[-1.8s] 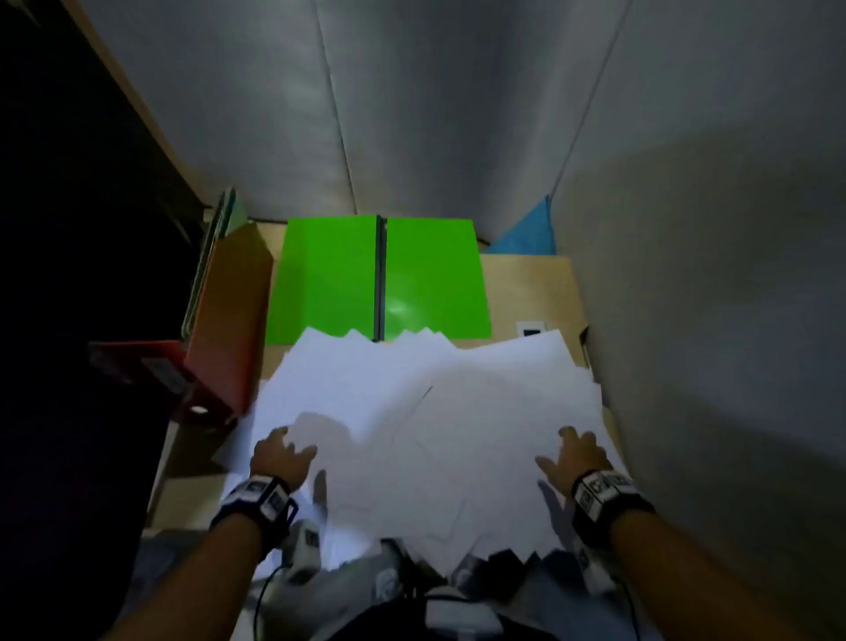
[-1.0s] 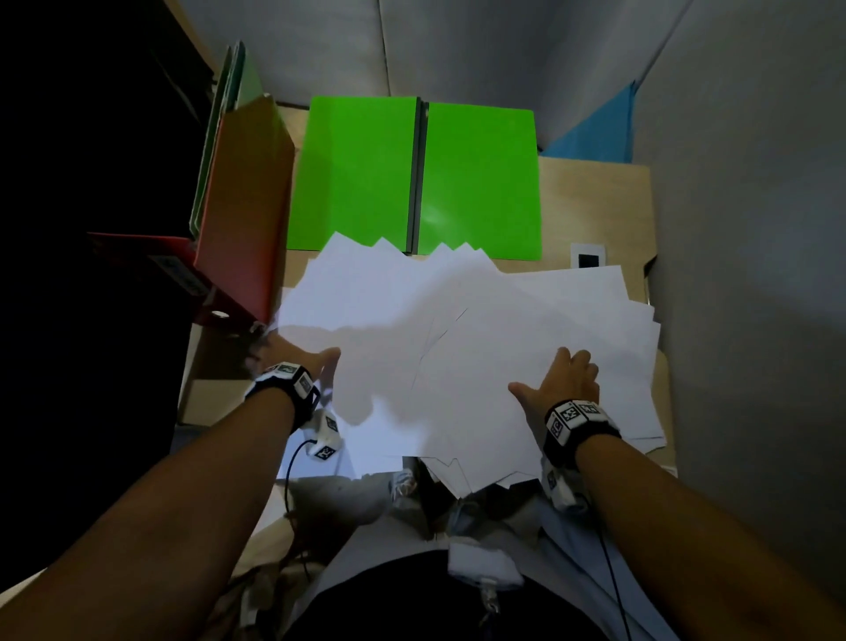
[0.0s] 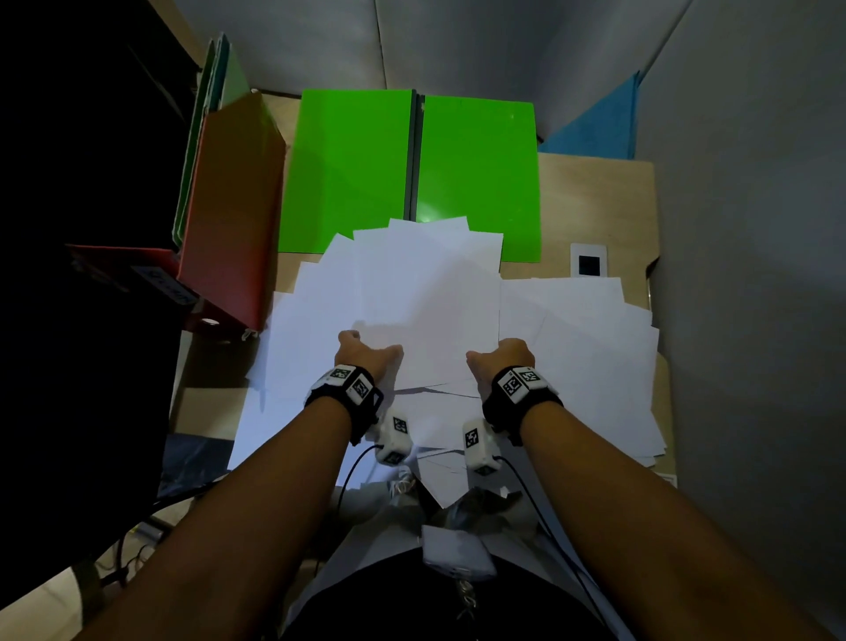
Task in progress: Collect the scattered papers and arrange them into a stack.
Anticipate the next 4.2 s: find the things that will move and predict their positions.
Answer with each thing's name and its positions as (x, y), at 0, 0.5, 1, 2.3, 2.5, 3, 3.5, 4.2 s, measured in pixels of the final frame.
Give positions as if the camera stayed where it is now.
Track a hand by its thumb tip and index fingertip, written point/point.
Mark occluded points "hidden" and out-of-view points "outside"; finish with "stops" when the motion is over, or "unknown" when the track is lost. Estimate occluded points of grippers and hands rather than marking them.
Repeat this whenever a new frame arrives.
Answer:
bunch of white paper sheets: (430, 321) (443, 302) (460, 255) (512, 371) (516, 369) (511, 368) (503, 370) (484, 339)
left hand: (399, 349)/(363, 339) (409, 356)/(403, 345) (418, 303)/(401, 280) (320, 377)/(273, 375) (332, 368)/(287, 362) (322, 344)/(253, 327) (390, 343)/(347, 327) (365, 292)/(349, 278)
right hand: (473, 358)/(490, 363) (475, 350)/(481, 341) (495, 315)/(500, 287) (560, 383)/(579, 376) (555, 384)/(574, 376) (555, 385)/(571, 376) (555, 389)/(571, 381) (573, 387)/(586, 383)

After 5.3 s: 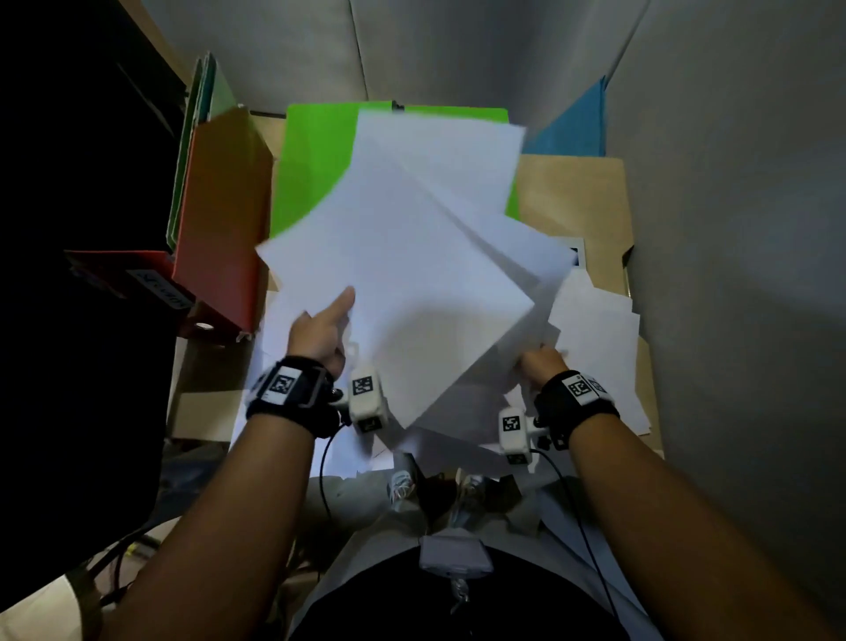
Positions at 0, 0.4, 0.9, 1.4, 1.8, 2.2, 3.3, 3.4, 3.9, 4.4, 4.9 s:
bunch of white paper sheets: (430, 297) (440, 376) (436, 378) (453, 370) (456, 352) (461, 328) (487, 284) (488, 259) (478, 259) (474, 284) (519, 347)
left hand: (358, 293)/(333, 304) (362, 376)/(352, 373) (365, 350)/(361, 352) (389, 378)/(370, 384) (374, 365)/(364, 357) (401, 317)/(389, 318) (442, 291)/(409, 276) (435, 272)/(414, 259) (422, 286)/(418, 267) (436, 295)/(418, 278) (304, 379)/(258, 368)
right hand: (513, 361)/(518, 358) (521, 380)/(525, 376) (499, 341)/(522, 359) (522, 348)/(542, 367) (548, 340)/(553, 332) (529, 322)/(535, 312) (517, 298)/(517, 277) (519, 284)/(521, 264) (515, 288)/(524, 271) (497, 306)/(512, 296) (547, 357)/(564, 356)

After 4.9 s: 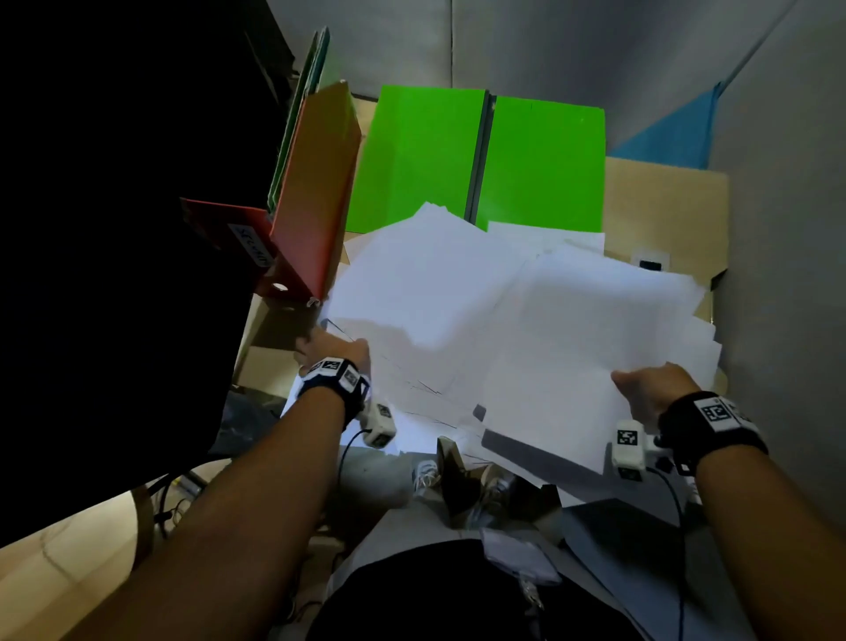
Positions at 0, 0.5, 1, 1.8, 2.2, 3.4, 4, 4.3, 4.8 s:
bunch of white paper sheets: (582, 357) (565, 374) (565, 373) (533, 356) (527, 345) (486, 313) (518, 354) (509, 353) (515, 361)
left hand: (364, 352)/(322, 334) (378, 335)/(331, 317) (397, 313)/(364, 290) (433, 332)/(415, 330) (410, 311)/(391, 299) (422, 335)/(414, 327) (457, 384)/(455, 367) (456, 340)/(441, 341) (453, 336)/(435, 313)
right hand: (612, 372)/(629, 374) (598, 399)/(616, 400) (595, 399)/(621, 392) (591, 398)/(611, 393) (594, 399)/(617, 392) (563, 374)/(572, 375) (546, 377)/(568, 387) (551, 379)/(569, 376) (560, 364)/(586, 373)

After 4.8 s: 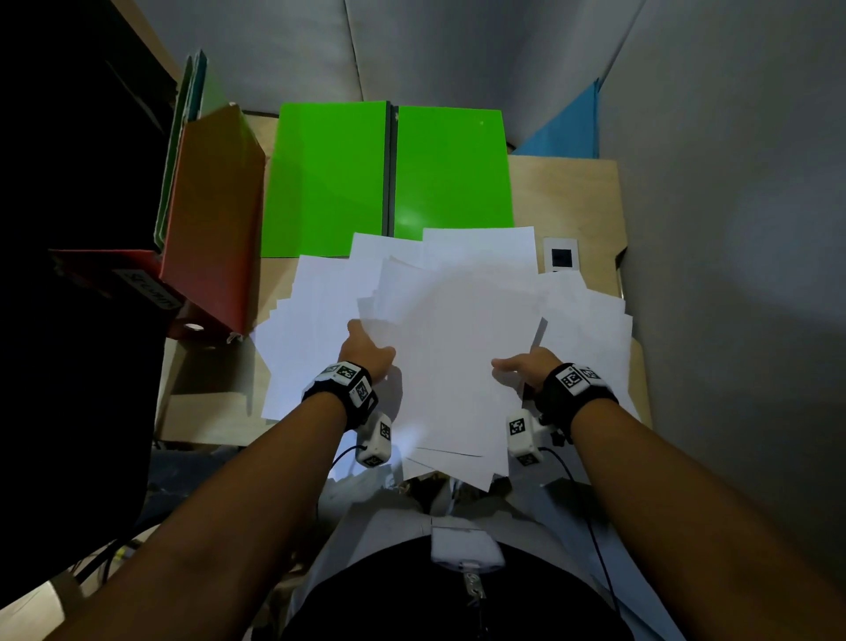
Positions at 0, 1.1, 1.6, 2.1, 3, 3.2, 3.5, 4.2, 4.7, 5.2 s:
bunch of white paper sheets: (449, 363) (456, 288) (452, 278) (411, 318) (414, 362) (412, 362) (415, 362) (419, 359) (428, 352) (406, 358)
left hand: (385, 349)/(365, 328) (415, 298)/(399, 287) (410, 286)/(386, 259) (379, 302)/(370, 289) (363, 343)/(356, 348) (362, 342)/(353, 340) (360, 345)/(350, 340) (361, 348)/(350, 349) (358, 352)/(354, 351) (366, 358)/(354, 358)
right hand: (491, 360)/(518, 363) (490, 311)/(500, 292) (481, 300)/(490, 286) (500, 321)/(533, 306) (559, 357)/(582, 351) (574, 353)/(580, 358) (588, 338)/(591, 346) (702, 258)/(704, 285) (512, 331)/(512, 335) (452, 351)/(477, 323)

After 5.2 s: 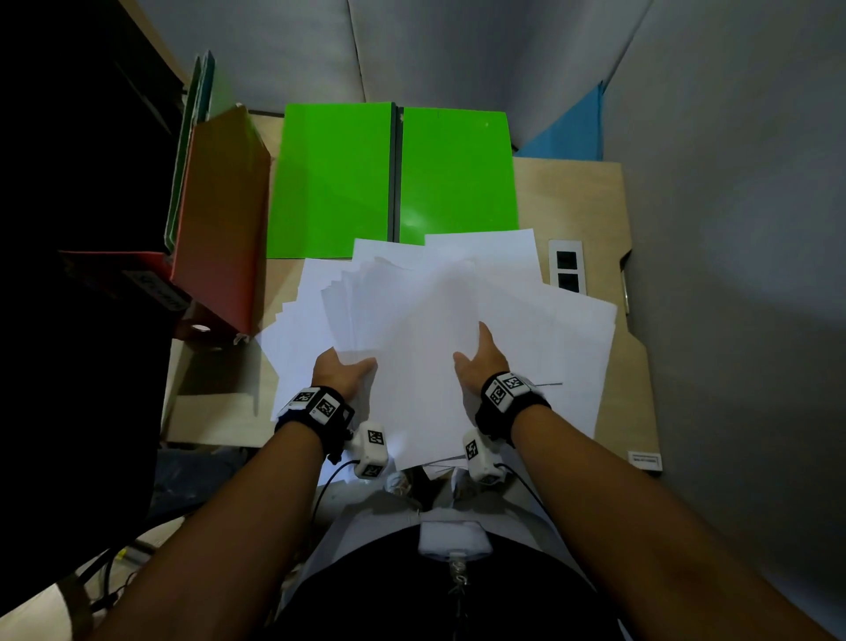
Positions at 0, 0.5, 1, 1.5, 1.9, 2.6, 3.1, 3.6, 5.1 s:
bunch of white paper sheets: (412, 359) (417, 338) (434, 293) (438, 317) (430, 315) (378, 359) (376, 374) (379, 370) (382, 378)
left hand: (373, 360)/(361, 359) (402, 333)/(403, 312) (382, 310)/(380, 296) (386, 310)/(381, 289) (395, 315)/(384, 293) (356, 342)/(344, 345) (350, 370)/(318, 377) (342, 375)/(337, 374) (346, 375)/(340, 372)
right hand: (459, 353)/(483, 326) (462, 320)/(449, 339) (481, 307)/(492, 287) (476, 312)/(490, 286) (463, 310)/(477, 295) (492, 334)/(533, 326) (499, 335)/(542, 343) (514, 337)/(520, 328) outside

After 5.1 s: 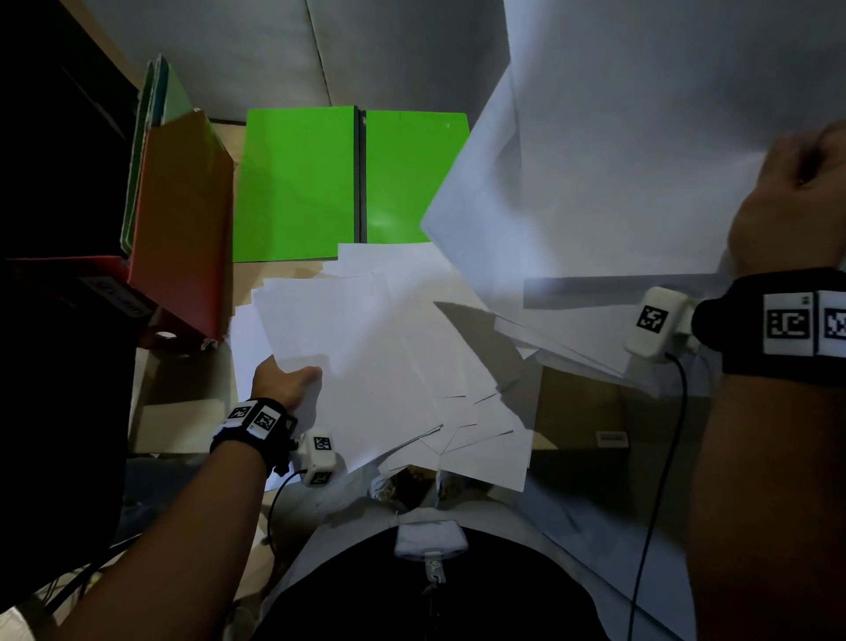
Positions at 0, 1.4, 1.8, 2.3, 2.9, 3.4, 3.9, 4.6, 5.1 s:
bunch of white paper sheets: (350, 370) (401, 362) (441, 342) (405, 335) (359, 298) (384, 356) (381, 364) (389, 282) (408, 254)
left hand: (318, 373)/(311, 370) (340, 358)/(328, 359) (330, 362)/(318, 367) (306, 336)/(310, 353) (296, 372)/(306, 385) (316, 345)/(318, 363) (334, 388)/(331, 381) (365, 321)/(363, 303) (371, 295)/(355, 275)
right hand: (788, 137)/(777, 184) (484, 339)/(488, 332) (556, 303)/(554, 301) (470, 318)/(469, 306) (438, 297)/(417, 277) (442, 343)/(435, 328) (430, 349)/(441, 341) (426, 304)/(420, 300) (455, 292)/(468, 282)

